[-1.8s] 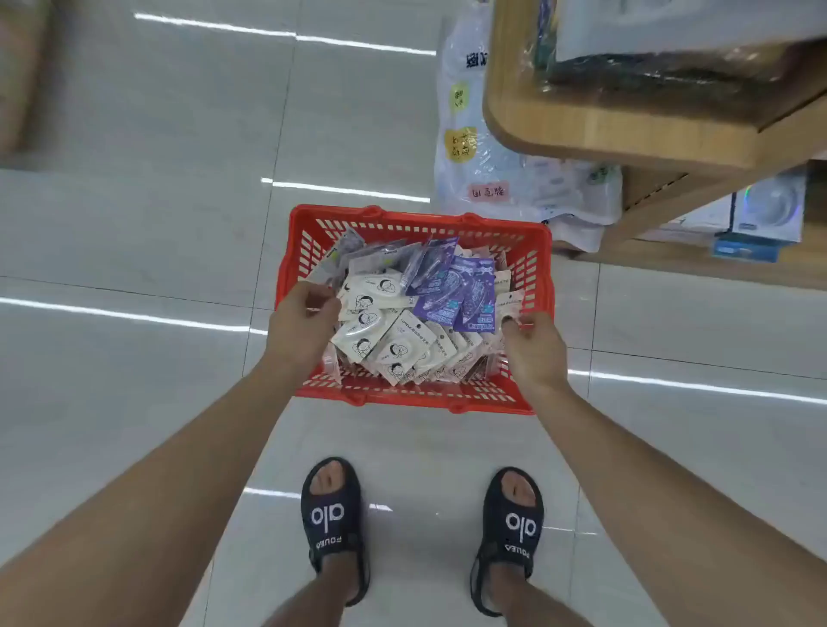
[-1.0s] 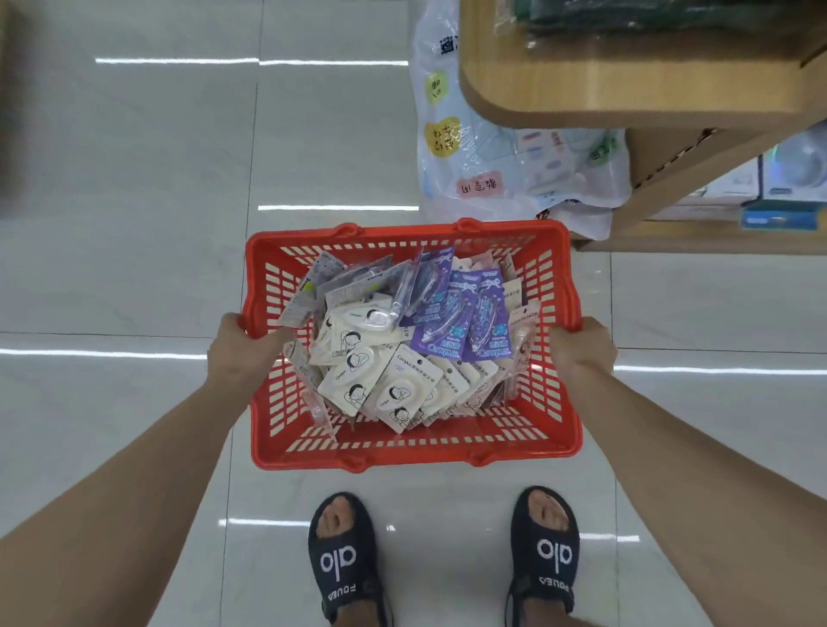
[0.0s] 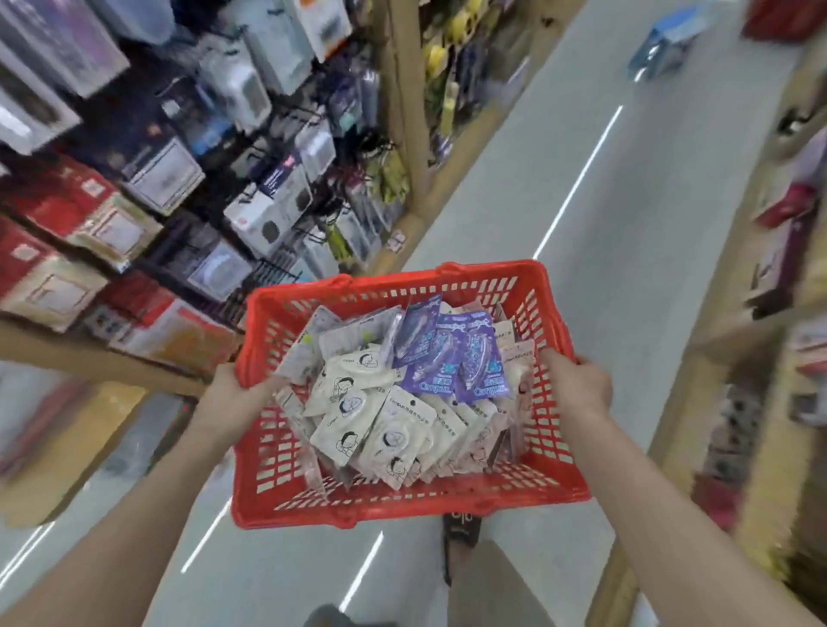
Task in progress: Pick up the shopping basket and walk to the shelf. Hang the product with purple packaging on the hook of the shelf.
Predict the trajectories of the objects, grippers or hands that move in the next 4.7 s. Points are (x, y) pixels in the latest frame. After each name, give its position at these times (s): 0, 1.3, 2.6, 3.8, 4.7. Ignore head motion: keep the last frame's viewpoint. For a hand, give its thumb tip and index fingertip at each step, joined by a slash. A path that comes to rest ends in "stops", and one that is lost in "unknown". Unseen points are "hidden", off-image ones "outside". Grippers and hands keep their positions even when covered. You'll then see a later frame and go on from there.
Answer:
red shopping basket: (408, 394) outside outside outside outside
left hand: (286, 379)/(267, 383) outside outside outside (596, 16)/(585, 24)
right hand: (541, 350)/(545, 361) outside outside outside outside

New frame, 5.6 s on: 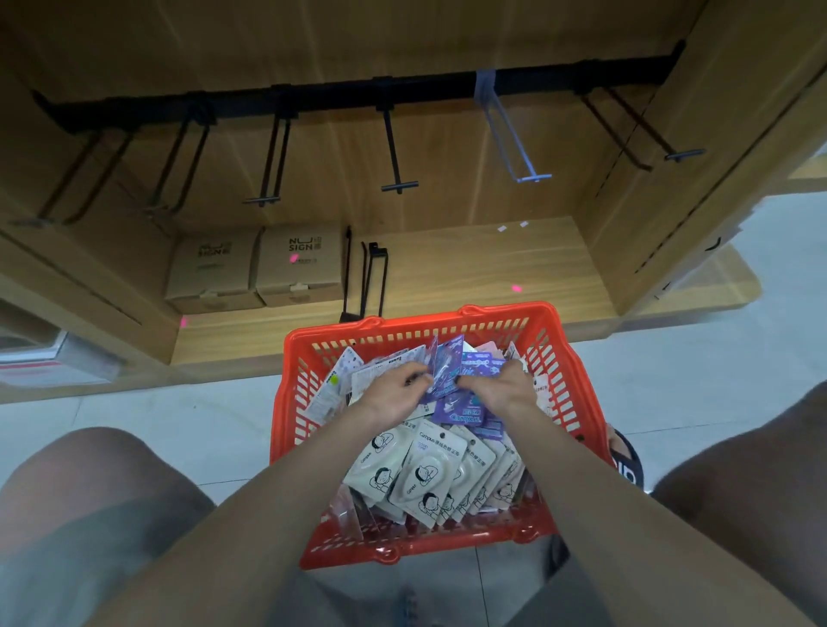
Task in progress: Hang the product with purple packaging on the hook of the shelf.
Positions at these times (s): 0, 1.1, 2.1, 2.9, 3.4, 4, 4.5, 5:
purple correction tape pack: hidden (440, 367) (268, 338) (83, 281) (39, 285) (28, 267) (27, 258) (75, 230)
purple correction tape pack: hidden hidden (241, 296) (45, 289) (28, 302) outside outside (14, 295)
purple correction tape pack: hidden hidden (337, 350) (115, 344) (103, 340) (68, 336) (72, 345) (78, 351)
left hand: (430, 375)/(430, 365) (393, 419)/(377, 403) (293, 326)/(266, 309) (97, 281)/(86, 282) (82, 306)/(53, 298) (47, 316)/outside (54, 315)/outside (65, 306)/outside
right hand: (453, 376)/(507, 365) (441, 382)/(472, 360) (317, 350)/(317, 312) (191, 291)/(158, 267) (112, 291)/(147, 289) (99, 273)/(107, 265) (105, 274)/(106, 268) (125, 243)/(129, 244)

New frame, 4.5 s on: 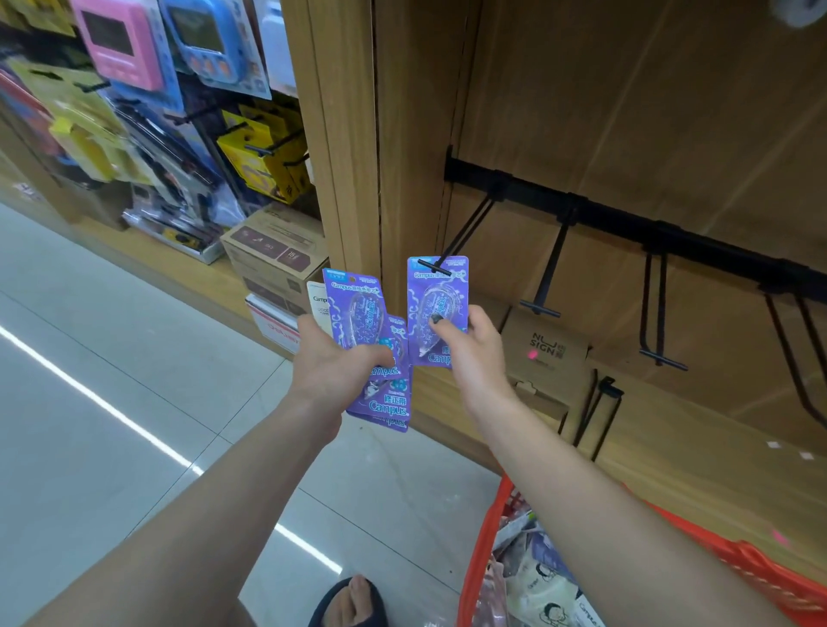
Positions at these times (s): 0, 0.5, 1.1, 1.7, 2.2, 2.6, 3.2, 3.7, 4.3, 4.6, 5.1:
purple correction tape pack: (437, 310) (454, 286) (480, 232) (488, 234) (488, 234) (488, 234) (488, 234) (488, 234) hidden hidden hidden
purple correction tape pack: (358, 321) (375, 312) (394, 305) (427, 324) (467, 311) (442, 312) (437, 312) (441, 310) (479, 241) (487, 232) (487, 232)
purple correction tape pack: (386, 378) (390, 386) (417, 372) (417, 393) (405, 371) (387, 375) (376, 383) (371, 385) (410, 356) (411, 352) (442, 341)
purple correction tape pack: hidden hidden hidden (403, 430) (388, 423) (373, 427) (357, 430) (344, 435) (387, 415) (389, 411) (411, 386)
white correction tape pack: (318, 308) (342, 295) (363, 296) (375, 314) (362, 316) (352, 315) (357, 313) (351, 315) (382, 299) (380, 299) (378, 307)
left hand: (393, 346)/(345, 326) (405, 344)/(352, 318) (425, 345)/(378, 318) (438, 355)/(387, 321) (412, 363)/(366, 322) (401, 367)/(355, 329) (398, 366)/(352, 325) (389, 374)/(347, 329) (425, 351)/(381, 310) (428, 347)/(381, 309) (425, 359)/(384, 314)
right hand: (435, 323)/(439, 319) (449, 295)/(451, 297) (463, 262)/(476, 290) (418, 320)/(433, 329) (456, 313)/(463, 311) (444, 321)/(451, 313) (442, 317)/(450, 319) (439, 311)/(447, 316) (470, 251)/(472, 271) (452, 289)/(440, 319) (439, 332)/(440, 340)

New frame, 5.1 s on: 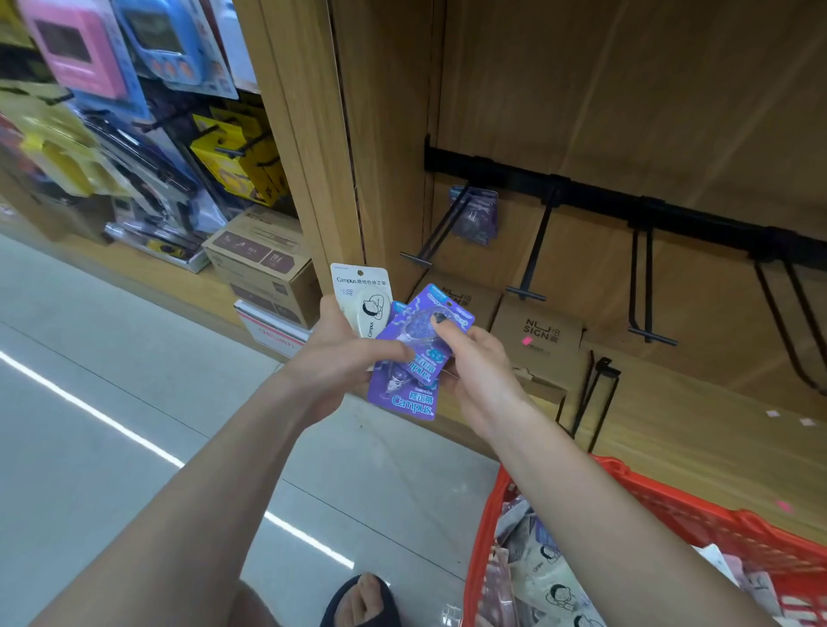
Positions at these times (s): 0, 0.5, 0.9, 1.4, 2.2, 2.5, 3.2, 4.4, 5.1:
purple correction tape pack: (429, 334) (433, 329) (442, 333) (423, 307) (466, 226) (466, 225) (466, 225) hidden hidden
purple correction tape pack: (402, 381) (395, 374) (374, 367) (365, 368) (406, 352) (406, 344) (418, 311) (464, 227) (464, 227)
white correction tape pack: (363, 304) (353, 305) (338, 307) (337, 304) (369, 291) (362, 290) (351, 311) (408, 318) (488, 352)
left hand: (414, 353)/(371, 310) (402, 360)/(360, 311) (380, 366)/(340, 318) (377, 365)/(334, 317) (410, 347)/(367, 301) (407, 345)/(362, 300) (371, 321)/(350, 304) (425, 313)/(406, 307) (488, 363)/(461, 357)
right hand: (428, 325)/(430, 332) (440, 318)/(437, 319) (445, 336)/(450, 314) (425, 301)/(431, 290) (442, 243)/(467, 275) (428, 315)/(416, 334) (429, 307)/(433, 296) (459, 276)/(467, 296) (498, 351)/(500, 344)

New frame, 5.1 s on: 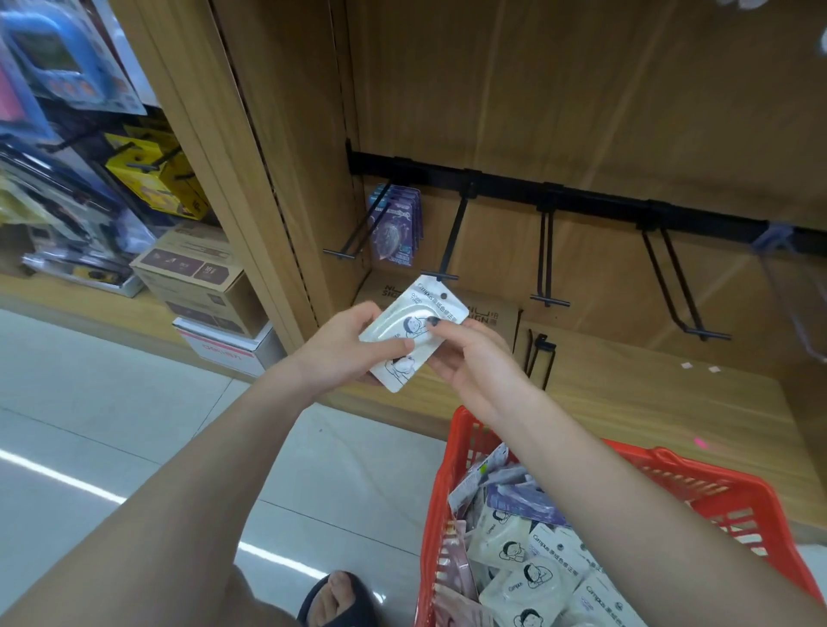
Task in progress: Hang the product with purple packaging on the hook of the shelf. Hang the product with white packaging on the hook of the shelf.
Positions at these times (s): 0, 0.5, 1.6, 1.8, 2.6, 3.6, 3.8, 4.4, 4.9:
white correction tape pack: (412, 332) (432, 324) (455, 236) (461, 229) stops
purple correction tape pack: (523, 502) (523, 502) (523, 502) (523, 502) (549, 511) (546, 536) (537, 536) (497, 516) (508, 537)
bunch of white correction tape packs: hidden hidden hidden hidden outside outside outside (671, 598) (645, 611)
left hand: (415, 343)/(392, 341) (288, 258)/(230, 244) (276, 261)/(240, 243) (279, 270)/(239, 250) (531, 549)/(521, 493) (537, 555)/(522, 527) (525, 554)/(515, 525) (498, 543)/(494, 492) (526, 550)/(513, 527)
right hand: (426, 332)/(429, 326) (439, 311)/(440, 309) (458, 224)/(459, 232) (461, 241)/(484, 276) (578, 548)/(584, 510) (596, 592)/(593, 552) (608, 587)/(604, 553) (680, 560)/(667, 544) (652, 573)/(635, 554)

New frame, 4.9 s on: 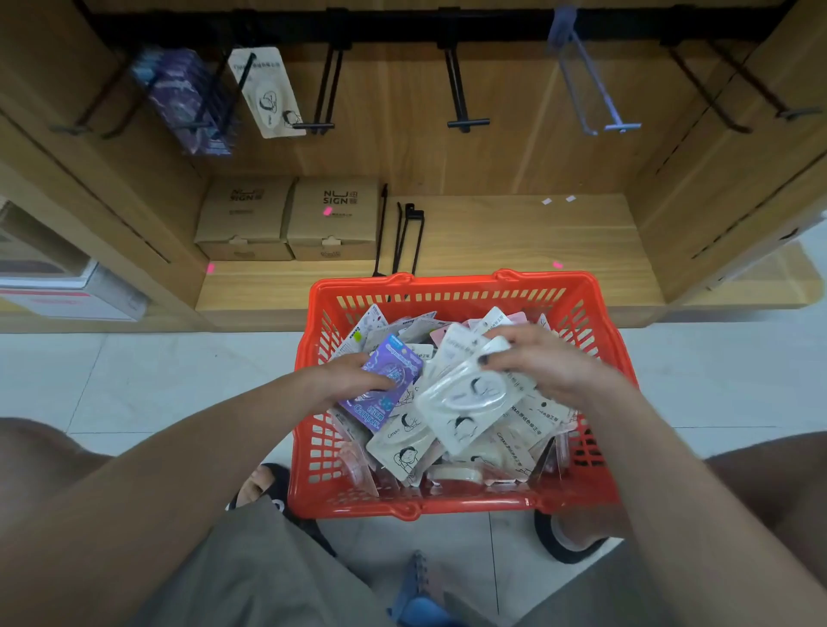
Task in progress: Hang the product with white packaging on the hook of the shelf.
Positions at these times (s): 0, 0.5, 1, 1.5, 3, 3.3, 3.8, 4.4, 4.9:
purple correction tape pack: (381, 383) (383, 382) (377, 363) (358, 329) (356, 300) (320, 287) (212, 245) (134, 193) (144, 182)
bunch of white correction tape packs: (470, 392) (430, 444) (437, 434) (445, 376) (414, 346) (386, 345) (286, 303) (237, 254) (227, 245)
left hand: (396, 387)/(390, 375) (395, 384)/(381, 371) (387, 360)/(377, 346) (368, 327)/(355, 316) (375, 316)/(359, 295) (343, 278)/(326, 278) (233, 246)/(214, 235) (137, 187)/(129, 178) (143, 168)/(140, 174)
right hand: (483, 365)/(472, 356) (442, 414)/(443, 397) (447, 404)/(450, 393) (466, 354)/(457, 345) (430, 314)/(411, 316) (394, 313)/(377, 305) (299, 278)/(292, 271) (256, 239)/(262, 233) (250, 238)/(246, 220)

